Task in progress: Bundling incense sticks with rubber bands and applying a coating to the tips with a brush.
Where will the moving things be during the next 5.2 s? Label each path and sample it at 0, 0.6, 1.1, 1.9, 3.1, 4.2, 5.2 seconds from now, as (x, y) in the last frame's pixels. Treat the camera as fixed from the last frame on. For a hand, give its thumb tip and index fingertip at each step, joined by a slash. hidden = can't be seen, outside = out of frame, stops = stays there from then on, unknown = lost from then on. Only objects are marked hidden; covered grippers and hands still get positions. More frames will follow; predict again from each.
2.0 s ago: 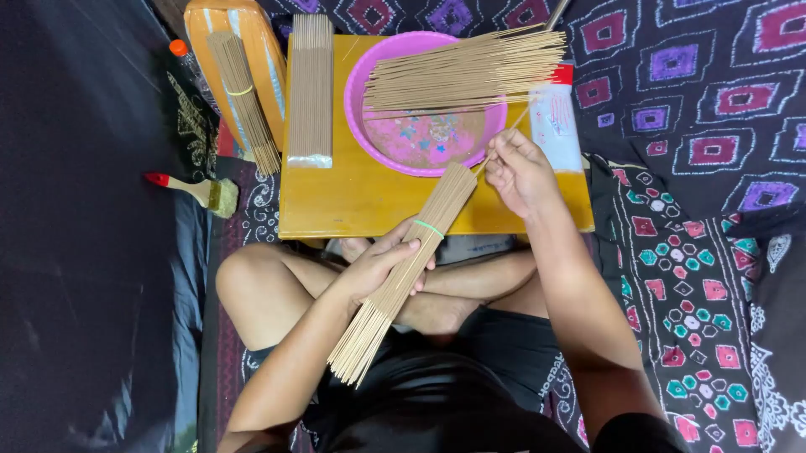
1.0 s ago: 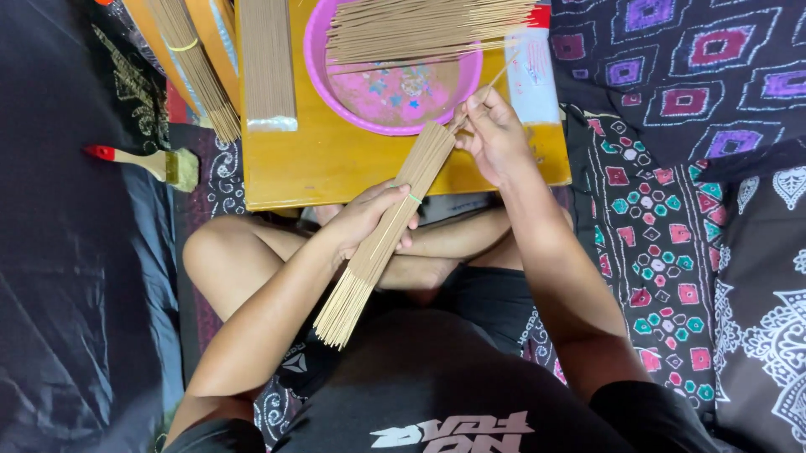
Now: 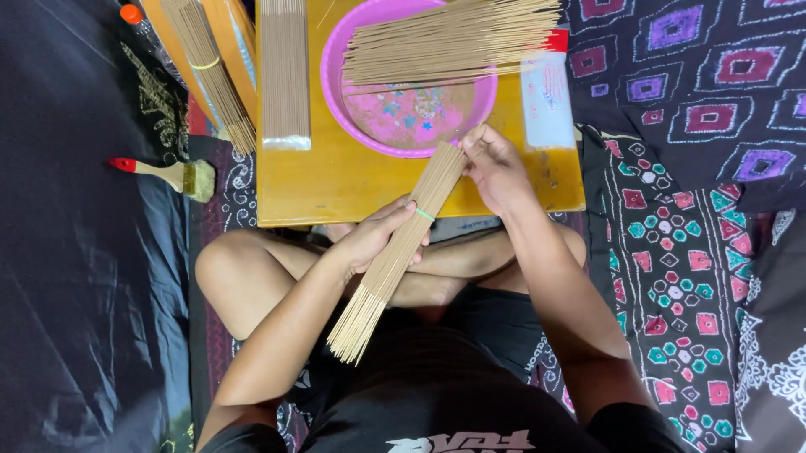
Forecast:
incense stick bundle with green rubber band: (398, 250) (397, 249) (394, 254) (378, 249) (380, 256) (388, 257) (388, 267)
single incense stick: hidden hidden hidden hidden (509, 80) (454, 143) (457, 157)
left hand: (412, 204)/(428, 198) (408, 200)/(425, 199) (407, 204)/(423, 204) (381, 201)/(403, 202) (389, 210)/(406, 203) (400, 212)/(414, 211) (403, 234)/(415, 212)
right hand: (465, 138)/(463, 144) (469, 136)/(467, 133) (469, 148)/(457, 155) (454, 69)/(447, 68) (517, 68)/(521, 61) (441, 153)/(444, 145) (453, 144)/(456, 156)

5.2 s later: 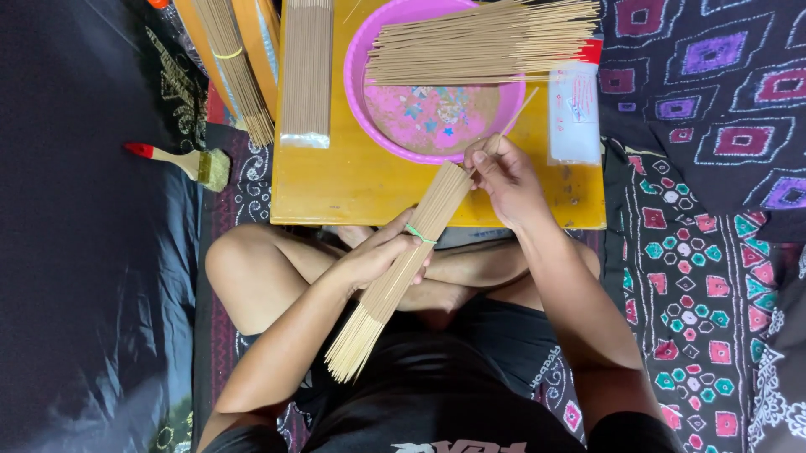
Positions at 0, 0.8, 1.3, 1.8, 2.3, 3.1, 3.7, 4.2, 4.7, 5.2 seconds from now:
incense stick bundle with green rubber band: (399, 271) (404, 269) (402, 272) (398, 277) (394, 282) (397, 276) (400, 271) (403, 261) (408, 258) (408, 257)
single incense stick: (479, 164) (486, 165) (473, 171) (475, 174) (467, 182) (465, 178) (466, 171) (465, 170) hidden hidden
left hand: (417, 238)/(431, 216) (429, 225)/(439, 222) (426, 215)/(433, 225) (423, 232)/(434, 212) (424, 225)/(433, 225) (422, 228)/(427, 206) (432, 216)/(439, 206) (433, 201)/(447, 205) stops
right hand: (476, 151)/(478, 163) (484, 152)/(485, 161) (476, 157)/(474, 164) (475, 160)/(475, 166) (463, 169)/(465, 177) (477, 153)/(476, 162) (481, 144)/(480, 150) (499, 125)/(490, 133) (470, 142)/(472, 156) (468, 145)/(472, 153)

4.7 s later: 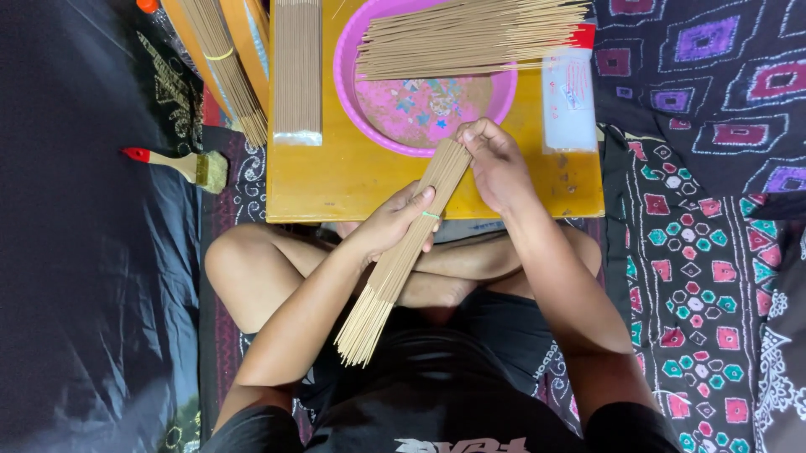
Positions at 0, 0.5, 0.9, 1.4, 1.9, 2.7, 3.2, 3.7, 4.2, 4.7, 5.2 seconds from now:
incense stick bundle with green rubber band: (404, 250) (404, 250) (412, 243) (418, 244) (411, 254) (552, 72) (554, 108) (557, 99) (568, 126) (553, 104) (549, 85)
left hand: (429, 187)/(442, 193) (431, 191)/(442, 193) (432, 173)/(448, 182) (446, 195)/(464, 194) (442, 184)/(460, 180) (597, 96)/outside (563, 162)/(559, 101) (581, 138)/(581, 89) (597, 169)/(600, 60) (586, 139)/(578, 61) (596, 108)/(564, 53)
right hand: (463, 132)/(465, 146) (461, 135)/(466, 143) (478, 132)/(472, 114) (492, 133)/(466, 128) (497, 145)/(470, 150) (497, 167)/(526, 139) (480, 190)/(492, 169) (480, 186)/(491, 167) (488, 190)/(502, 153) (477, 190)/(486, 165) (476, 182)/(495, 158)

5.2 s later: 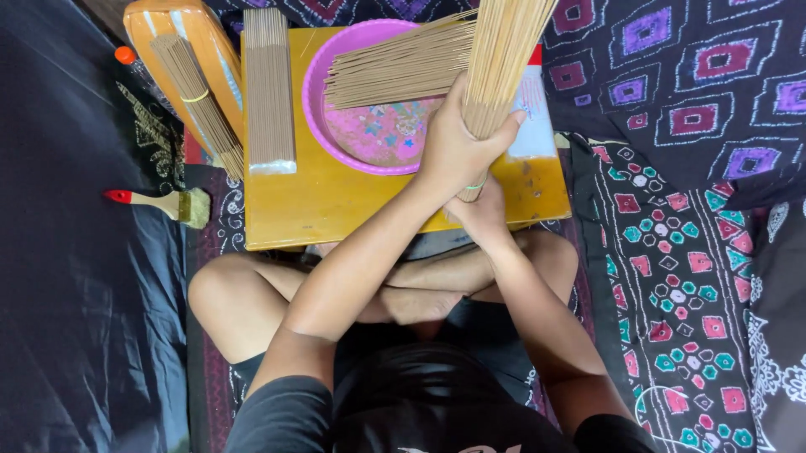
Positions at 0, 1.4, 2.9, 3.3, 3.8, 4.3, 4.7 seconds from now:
incense stick bundle with green rubber band: (489, 103) (507, 118) (504, 122) (468, 161) (382, 307) (456, 377) (454, 379)
left hand: (526, 120)/(492, 75) (517, 147)/(503, 108) (478, 197)/(465, 129) (457, 236)/(455, 226) (437, 337)/(459, 290) (385, 291)/(442, 238) (364, 201)/(380, 205)
right hand: (440, 198)/(455, 174) (571, 89)/(567, 32) (472, 131)/(481, 105) (431, 218)/(435, 178) (439, 326)/(436, 288) (416, 317)/(430, 293) (409, 297)/(423, 281)

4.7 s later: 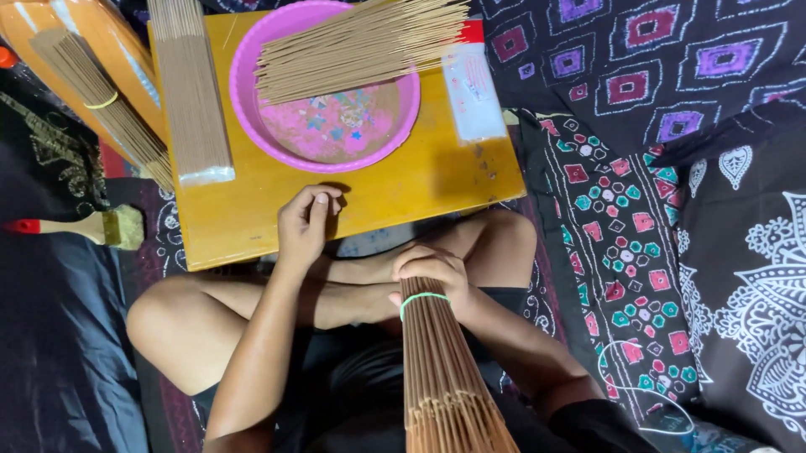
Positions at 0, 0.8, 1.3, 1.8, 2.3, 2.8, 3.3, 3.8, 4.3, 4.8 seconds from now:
incense stick bundle with green rubber band: (441, 371) (432, 382) (438, 384) (426, 335) (435, 353) (361, 317) (344, 279) (341, 267) (344, 206) (367, 215)
left hand: (323, 195)/(341, 198) (338, 203)/(352, 203) (338, 204)/(351, 205) (334, 199)/(348, 201) (339, 201)/(351, 204) (339, 211)/(349, 193) (401, 271)/(374, 243) (333, 302)/(310, 288) (180, 191)/(179, 196) (240, 191)/(245, 196)
right hand: (385, 295)/(397, 276) (381, 297)/(391, 282) (377, 305)/(389, 287) (376, 253)/(386, 238) (382, 269)/(393, 254) (396, 227)/(399, 215) (389, 217)/(400, 206) (398, 222)/(405, 205) (435, 225)/(464, 172) (429, 245)/(455, 183)

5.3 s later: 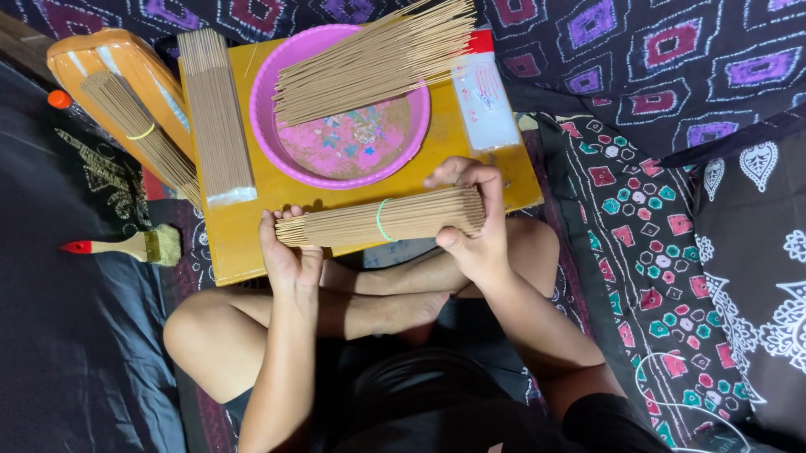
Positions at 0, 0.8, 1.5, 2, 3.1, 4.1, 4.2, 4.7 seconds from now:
incense stick bundle with green rubber band: (380, 220) (342, 200) (315, 220) (312, 219) (310, 252) (359, 304) (361, 323) (428, 373)
left hand: (264, 209)/(275, 214) (253, 236)/(235, 190) (347, 224)/(290, 179) (364, 223)/(310, 177) (385, 290)/(351, 232) (394, 254)/(385, 209) (402, 266)/(402, 229) (407, 321)/(407, 273)
right hand: (437, 239)/(458, 180) (455, 185)/(460, 150) (434, 208)/(436, 177) (421, 214)/(428, 182) (393, 281)/(391, 240) (383, 261)/(389, 231) (381, 274)/(384, 236) (417, 210)/(414, 203)

